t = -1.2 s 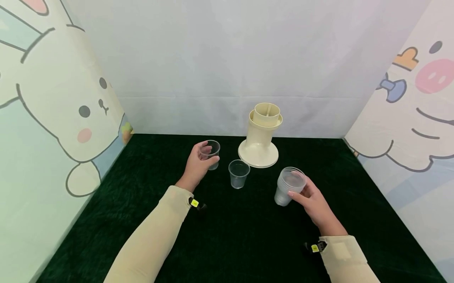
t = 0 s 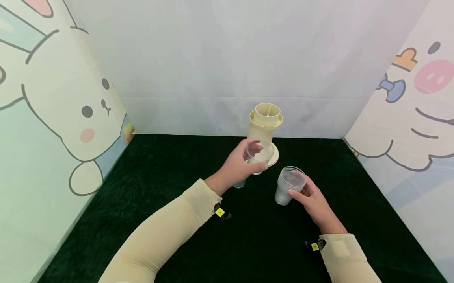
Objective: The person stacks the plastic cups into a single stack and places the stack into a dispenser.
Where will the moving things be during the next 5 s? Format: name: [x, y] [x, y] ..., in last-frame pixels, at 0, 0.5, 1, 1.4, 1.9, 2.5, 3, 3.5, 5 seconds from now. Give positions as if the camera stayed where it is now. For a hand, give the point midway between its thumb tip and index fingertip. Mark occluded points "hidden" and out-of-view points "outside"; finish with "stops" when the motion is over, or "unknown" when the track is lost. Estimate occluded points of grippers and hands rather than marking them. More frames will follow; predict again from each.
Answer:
clear plastic cup: [259, 156] [278, 163] [290, 163] [296, 166] [300, 165] [297, 170] [293, 178] [291, 180] hidden
left hand: [265, 152] [285, 159] [298, 160] [304, 161] [308, 160] [304, 167] [300, 173] [295, 174] [288, 170]

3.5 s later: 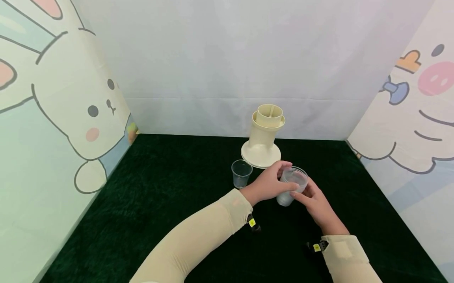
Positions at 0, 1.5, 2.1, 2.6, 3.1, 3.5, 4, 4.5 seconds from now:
clear plastic cup: [242, 173] [242, 173] [242, 173] [242, 173] [242, 173] [240, 168] [239, 167] [234, 165]
left hand: [297, 174] [290, 171] [262, 149] [243, 156] [238, 169] [241, 168] stops

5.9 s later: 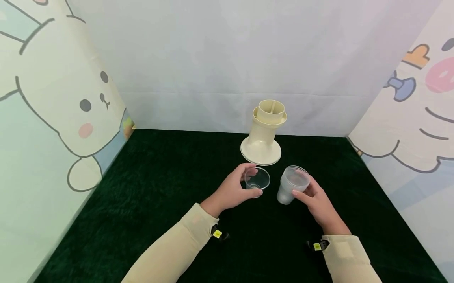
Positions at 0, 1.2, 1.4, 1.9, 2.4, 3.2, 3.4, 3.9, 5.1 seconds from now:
clear plastic cup: [256, 181] [273, 146] [280, 145] [296, 155] [305, 164] [299, 177] [298, 179] [297, 181] hidden
left hand: [261, 178] [278, 134] [285, 134] [303, 145] [311, 156] [305, 171] [303, 174] [303, 176] [292, 183]

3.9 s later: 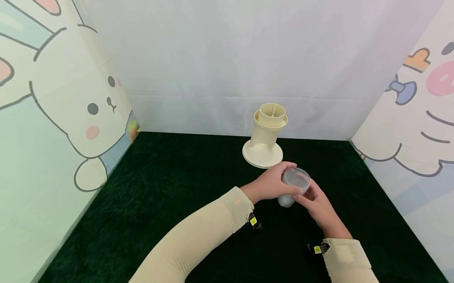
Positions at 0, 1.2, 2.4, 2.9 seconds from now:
stack of clear plastic cups: [293, 188] [294, 187] [290, 172] [287, 143]
left hand: [303, 178] [292, 185] [288, 167] [284, 136]
right hand: [298, 184] [303, 185] [297, 167] [294, 135]

